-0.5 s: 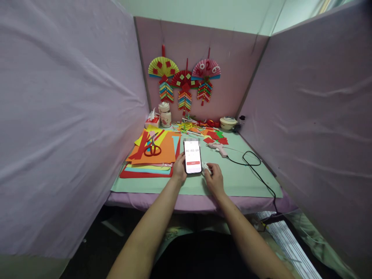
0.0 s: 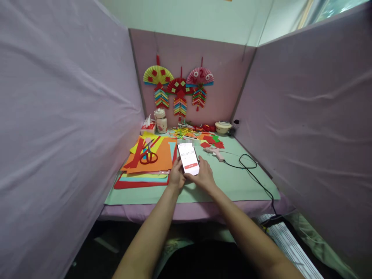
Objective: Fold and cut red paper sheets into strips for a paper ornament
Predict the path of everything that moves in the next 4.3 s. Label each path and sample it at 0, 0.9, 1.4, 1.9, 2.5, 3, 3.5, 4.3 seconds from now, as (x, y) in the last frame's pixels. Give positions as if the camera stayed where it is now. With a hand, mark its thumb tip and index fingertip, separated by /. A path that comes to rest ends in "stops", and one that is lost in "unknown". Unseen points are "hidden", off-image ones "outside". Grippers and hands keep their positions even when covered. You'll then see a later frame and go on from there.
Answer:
smartphone: (188, 159) (232, 138) (233, 142) stops
crumpled white tissue: hidden hidden hidden hidden (158, 147) (132, 155) stops
pink hot glue gun with black cord: (216, 153) (216, 153) (216, 153) (216, 153) (216, 153) (216, 153) (213, 149) (219, 143)
left hand: (183, 159)/(183, 155) (209, 179)/(211, 166) (203, 175)/(209, 169) (204, 169)/(205, 174) (164, 143)/(162, 138) (161, 152)/(158, 148) (228, 155)/(221, 151) (233, 152)/(231, 147)
right hand: (186, 173)/(198, 156) (231, 143)/(238, 138) (221, 143)/(225, 138) (205, 158)/(203, 157) (207, 162)/(205, 163) (230, 153)/(230, 150) (257, 175)/(261, 174) (294, 215)/(293, 218)

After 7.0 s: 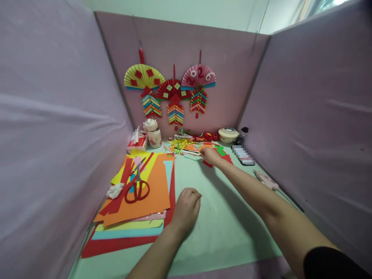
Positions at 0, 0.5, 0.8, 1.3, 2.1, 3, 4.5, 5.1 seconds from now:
bunch of small red paper squares: (220, 157) (220, 157) (220, 157) (210, 158) (215, 171) hidden (210, 158) (210, 158)
thin black and white strips: (192, 153) (182, 150) (181, 159) stops
left hand: (199, 198)/(204, 198) (200, 201)/(205, 201) (200, 202)/(206, 202) (201, 202)/(206, 202) (202, 201)/(207, 202) (201, 204)/(205, 202) (163, 202)/(161, 209) (136, 190)/(134, 194)
right hand: (201, 156)/(201, 157) (185, 156)/(189, 155) (194, 150)/(198, 151) (209, 159)/(216, 154) (219, 179)/(221, 164) unknown

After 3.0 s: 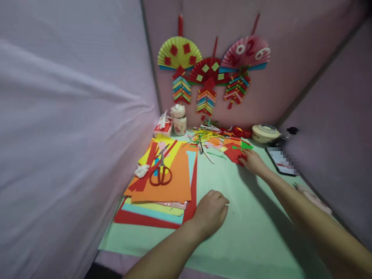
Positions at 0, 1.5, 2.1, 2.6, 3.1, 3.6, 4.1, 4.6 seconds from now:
stack of colored paper sheets: (163, 180) (168, 182) (167, 180) (168, 186) (168, 186) (163, 185) (163, 183) (163, 181)
left hand: (225, 206)/(230, 205) (186, 193)/(183, 199) (161, 176)/(158, 178) (160, 176)/(158, 180) (170, 189)/(171, 190) (176, 197)/(179, 193) (180, 201)/(181, 196) (177, 199)/(172, 189)

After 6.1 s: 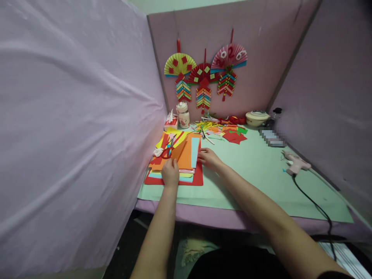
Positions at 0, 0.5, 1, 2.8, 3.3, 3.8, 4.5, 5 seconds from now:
left hand: (174, 160)/(177, 161) (190, 164)/(183, 157) (174, 159)/(176, 160) (176, 164)/(177, 158) (173, 161)/(172, 158) (172, 160)/(171, 157) (178, 165)/(178, 161) (182, 170)/(182, 161)

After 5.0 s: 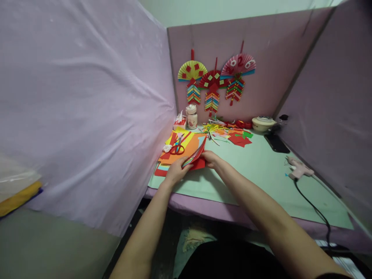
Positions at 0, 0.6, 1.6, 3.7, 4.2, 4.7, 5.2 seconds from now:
stack of colored paper sheets: (183, 150) (181, 151) (185, 152) (185, 141) (183, 145) (183, 149) (183, 149)
large red paper sheet: (198, 160) hidden (257, 170) (207, 176) (203, 176) (199, 175) (199, 175)
left hand: (188, 165)/(189, 157) (184, 164)/(188, 155) (187, 177)/(187, 164) (188, 150)/(194, 142) (188, 155)/(190, 154) (199, 164)/(194, 161) (199, 171)/(196, 157)

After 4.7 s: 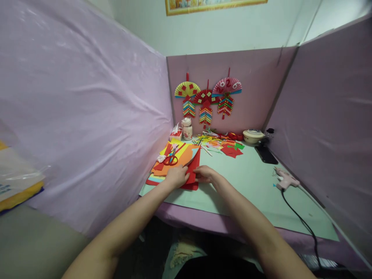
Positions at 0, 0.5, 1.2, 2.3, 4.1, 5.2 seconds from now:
large red paper sheet: (192, 168) (191, 170) (207, 181) (244, 197) (241, 199) (231, 191)
left hand: (190, 174)/(186, 171) (190, 181)/(187, 168) (189, 181)/(186, 168) (201, 209)/(216, 195) (212, 188)/(217, 193) (213, 194)/(215, 183)
right hand: (190, 165)/(189, 166) (192, 167)/(196, 169) (228, 177)/(232, 184) (279, 217)/(276, 218) (288, 233)/(283, 228) (208, 152)/(211, 149)

